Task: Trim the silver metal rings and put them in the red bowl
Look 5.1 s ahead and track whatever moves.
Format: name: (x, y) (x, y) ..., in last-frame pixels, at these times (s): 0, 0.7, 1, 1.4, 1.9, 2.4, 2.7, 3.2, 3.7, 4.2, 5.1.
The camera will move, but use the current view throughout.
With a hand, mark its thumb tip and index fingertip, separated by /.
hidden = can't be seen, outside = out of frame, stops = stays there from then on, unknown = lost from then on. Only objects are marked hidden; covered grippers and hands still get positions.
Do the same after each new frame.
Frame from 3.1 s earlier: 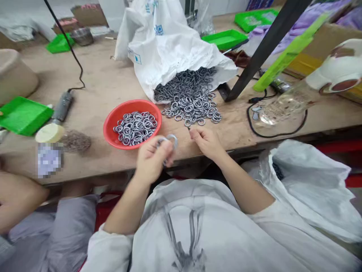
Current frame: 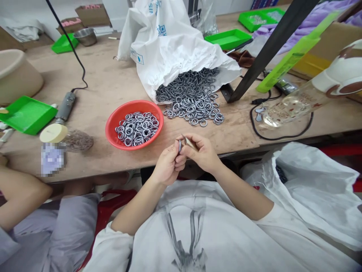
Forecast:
small trimming knife: (191, 144) (187, 152) (194, 124) (200, 124) (192, 146) (184, 151) (198, 125) (194, 123) (194, 138) (188, 150) (201, 129)
handful of silver rings: (180, 146) (180, 147) (182, 154) (174, 152) (180, 149) (177, 149) (183, 155) (170, 151) (182, 150) (179, 153) (173, 153)
left hand: (182, 141)/(179, 154) (181, 143)/(175, 154) (184, 151)/(180, 165) (180, 149)/(181, 144) (184, 142)/(179, 152) (181, 142)/(176, 151) (186, 146)/(179, 160) (175, 142)/(175, 143) (186, 141)/(184, 154) (183, 140)/(178, 156) (179, 140)/(179, 145)
right hand: (179, 147)/(177, 143) (179, 154)/(192, 160) (187, 126)/(193, 126) (188, 127)/(192, 129) (180, 146)/(180, 138) (178, 153)/(183, 154) (194, 125)/(196, 132) (193, 125)/(194, 124) (182, 145)/(185, 141) (185, 151)/(186, 156) (190, 131)/(191, 134)

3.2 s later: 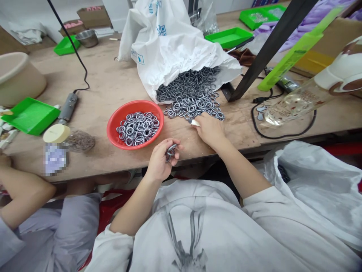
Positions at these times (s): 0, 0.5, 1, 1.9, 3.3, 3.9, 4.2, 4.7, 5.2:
small trimming knife: (195, 122) (194, 137) (189, 150) (202, 129) (193, 136) (205, 123) (223, 115) (198, 135) (195, 138)
handful of silver rings: (171, 151) (182, 150) (180, 153) (174, 153) (178, 149) (181, 150) hidden hidden hidden
left hand: (176, 141)/(176, 143) (187, 141)/(185, 153) (183, 140)/(179, 156) (180, 140)/(180, 145) (186, 141)/(178, 156) (179, 146)/(174, 162) (141, 122)/(142, 117) (187, 134)/(190, 140) (188, 140)/(190, 145)
right hand: (194, 125)/(195, 124) (183, 144)/(186, 140) (186, 150)/(187, 155) (191, 131)/(192, 133) (187, 139)/(190, 146) (202, 120)/(205, 129) (217, 118)/(222, 117) (186, 138)/(187, 138) (185, 143)/(184, 134)

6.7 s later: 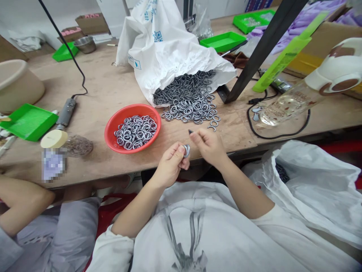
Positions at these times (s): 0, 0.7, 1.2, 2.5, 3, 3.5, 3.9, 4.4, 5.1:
small trimming knife: (192, 133) (192, 143) (192, 147) (217, 124) (215, 124) (244, 108) (219, 122) (197, 140) (193, 150)
broken silver ring piece: (212, 128) (212, 128) (212, 128) (210, 127) (210, 127) (228, 119) (244, 112) stops
left hand: (187, 145)/(184, 155) (179, 141)/(184, 152) (180, 141)/(178, 153) (152, 132)/(145, 120) (187, 147)/(187, 143) (192, 147)/(193, 144) (192, 150)/(193, 147) (187, 137)/(185, 148) (188, 140)/(183, 152)
right hand: (190, 135)/(196, 146) (181, 147)/(188, 147) (178, 152)/(179, 143) (213, 126)/(216, 125) (211, 127)/(213, 123) (242, 114)/(239, 108) (214, 125)/(216, 123) (185, 149)/(188, 143) (188, 150)/(189, 157)

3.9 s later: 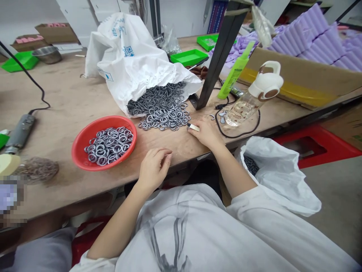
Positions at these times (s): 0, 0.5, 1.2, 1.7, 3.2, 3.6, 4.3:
small trimming knife: (193, 127) (173, 147) (168, 157) (173, 140) (171, 137) (167, 122) (169, 127)
silver ring: hidden (164, 149) (161, 153) (160, 159) hidden hidden hidden
silver ring: hidden hidden (167, 143) (169, 143) (163, 169) hidden hidden
left hand: (169, 157)/(171, 154) (162, 146)/(163, 155) (160, 148)/(160, 160) (159, 155)/(163, 165) (158, 155)/(159, 171) (117, 139)/(112, 133) (157, 145)/(157, 138)
right hand: (189, 130)/(191, 128) (162, 157)/(166, 150) (163, 158)/(166, 164) (168, 145)/(170, 140) (168, 139)/(176, 149) (163, 126)/(164, 118) (162, 131)/(165, 133)

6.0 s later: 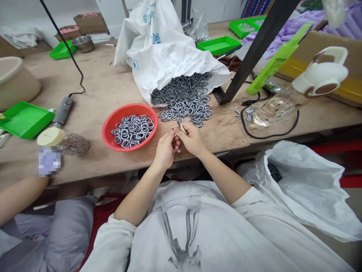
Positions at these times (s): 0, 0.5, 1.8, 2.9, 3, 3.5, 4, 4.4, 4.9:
small trimming knife: (186, 136) (184, 135) (184, 128) (186, 142) (184, 150) (182, 152) (194, 134) (192, 134) (185, 142)
silver ring: hidden hidden hidden (191, 132) (191, 132) (191, 132) (184, 136) (179, 139) (177, 141)
left hand: (177, 130)/(176, 138) (179, 133)/(175, 146) (135, 128)/(137, 119) (176, 136)/(174, 155) (175, 136)/(174, 154) (177, 137)/(173, 155) (139, 128)/(136, 125) (176, 141)/(181, 140) (178, 141)/(182, 145)

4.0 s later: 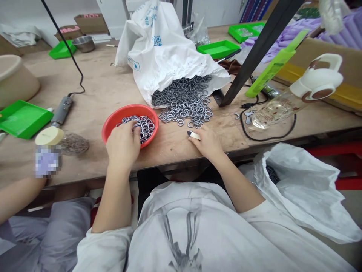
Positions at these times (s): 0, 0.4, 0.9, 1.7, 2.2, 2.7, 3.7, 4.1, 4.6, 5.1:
small trimming knife: (194, 135) (193, 135) (186, 144) (185, 152) (191, 126) (190, 138) (189, 130) (182, 121) (191, 141) (184, 149)
silver ring: (185, 138) (181, 140) (179, 142) (179, 146) hidden hidden hidden hidden hidden hidden
silver ring: hidden hidden hidden hidden hidden (181, 146) (175, 152) hidden hidden hidden
left hand: (140, 129)/(137, 126) (177, 142)/(182, 142) (180, 142)/(183, 147) (183, 143)/(178, 155) (138, 128)/(133, 116) (180, 139)/(184, 155) (170, 143)/(170, 157) (151, 134)/(151, 124) (180, 140)/(179, 152) (178, 139)/(174, 152)
right hand: (190, 138)/(193, 134) (182, 138)/(184, 142) (179, 146)/(178, 140) (180, 152)/(187, 158) (190, 129)/(192, 127) (181, 143)/(182, 145) (186, 130)/(191, 139) (182, 124)/(184, 123) (179, 145)/(181, 140) (178, 152)/(181, 159)

